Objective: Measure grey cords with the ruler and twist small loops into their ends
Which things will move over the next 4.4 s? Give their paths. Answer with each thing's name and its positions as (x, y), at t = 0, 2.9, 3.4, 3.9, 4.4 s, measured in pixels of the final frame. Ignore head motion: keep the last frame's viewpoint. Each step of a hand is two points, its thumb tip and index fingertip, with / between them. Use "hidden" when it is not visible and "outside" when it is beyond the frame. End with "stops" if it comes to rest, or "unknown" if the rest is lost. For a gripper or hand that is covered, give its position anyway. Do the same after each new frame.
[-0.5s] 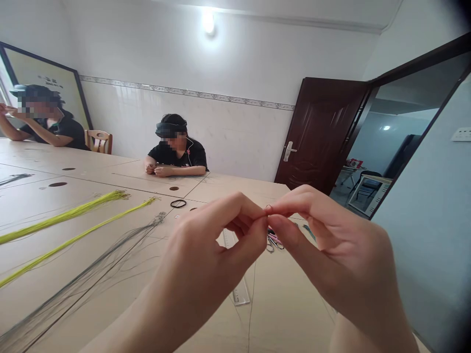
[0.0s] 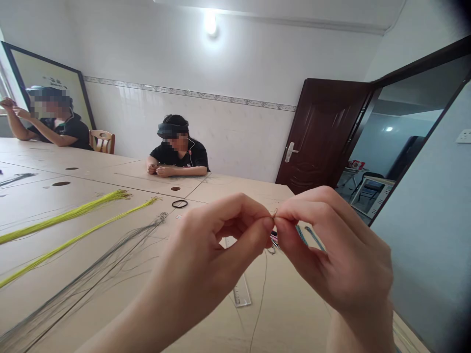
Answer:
clear plastic ruler: (232, 243) (233, 219) (163, 114) (265, 163) hidden
single thin grey cord: (263, 292) (200, 260) (202, 265) (199, 262) (229, 274)
left hand: (266, 222)/(274, 238) (183, 160)/(190, 163) (216, 161)/(219, 174) (221, 164)/(223, 179) (267, 205)/(276, 217)
right hand: (277, 224)/(276, 231) (229, 205)/(226, 211) (213, 217)/(224, 200) (247, 230)/(237, 256) (338, 232)/(340, 218)

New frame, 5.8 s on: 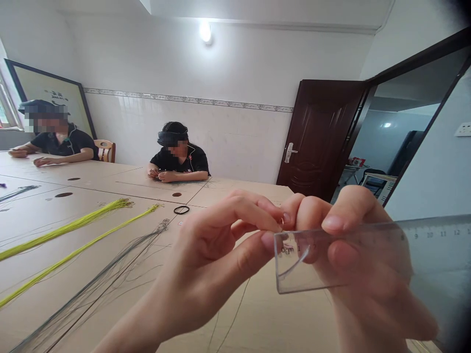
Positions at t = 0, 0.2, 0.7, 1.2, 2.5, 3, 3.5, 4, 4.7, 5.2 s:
clear plastic ruler: hidden hidden (265, 214) (236, 253) (238, 247) stops
single thin grey cord: (243, 297) (243, 297) (218, 281) (208, 275) (237, 300) (238, 310) (242, 315) stops
left hand: (281, 235)/(294, 249) (282, 237)/(296, 255) (220, 190)/(229, 196) (217, 188)/(226, 195) (265, 223)/(271, 239) (270, 234)/(279, 252) (275, 236)/(285, 256) (270, 241)/(284, 254) (268, 241)/(282, 254) (267, 243)/(280, 256)
right hand: (336, 241)/(347, 241) (337, 244)/(351, 245) (248, 223)/(258, 237) (232, 261)/(238, 263) (303, 214)/(280, 230) (282, 234)/(284, 251) (288, 244)/(289, 257) (286, 244)/(289, 257) (286, 248)/(290, 261) (285, 249)/(291, 262)

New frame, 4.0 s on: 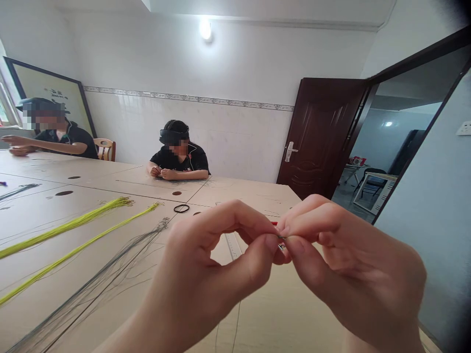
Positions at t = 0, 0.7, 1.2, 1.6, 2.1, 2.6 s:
left hand: (268, 238)/(282, 251) (266, 238)/(279, 250) (264, 240)/(277, 252) (260, 241)/(278, 256) (258, 243)/(273, 254) (261, 228)/(267, 245)
right hand: (283, 241)/(286, 254) (284, 244)/(287, 258) (283, 245)/(288, 259) (282, 245)/(286, 256) (284, 246)/(284, 259) (283, 234)/(276, 228)

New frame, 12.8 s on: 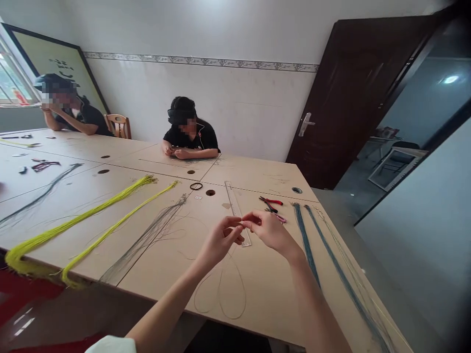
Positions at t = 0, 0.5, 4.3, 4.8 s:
single thin grey cord: (228, 275) (221, 265) hidden (209, 220)
left hand: (243, 224)/(242, 221) (234, 218)/(233, 225) unknown

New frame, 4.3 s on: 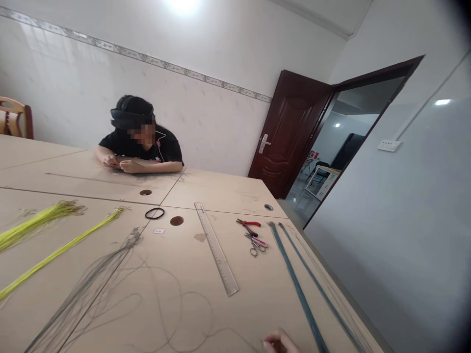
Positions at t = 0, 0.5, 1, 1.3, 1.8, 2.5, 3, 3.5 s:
single thin grey cord: hidden (202, 296) (284, 291) (285, 282) (283, 286) (280, 290) (281, 295) (280, 290)

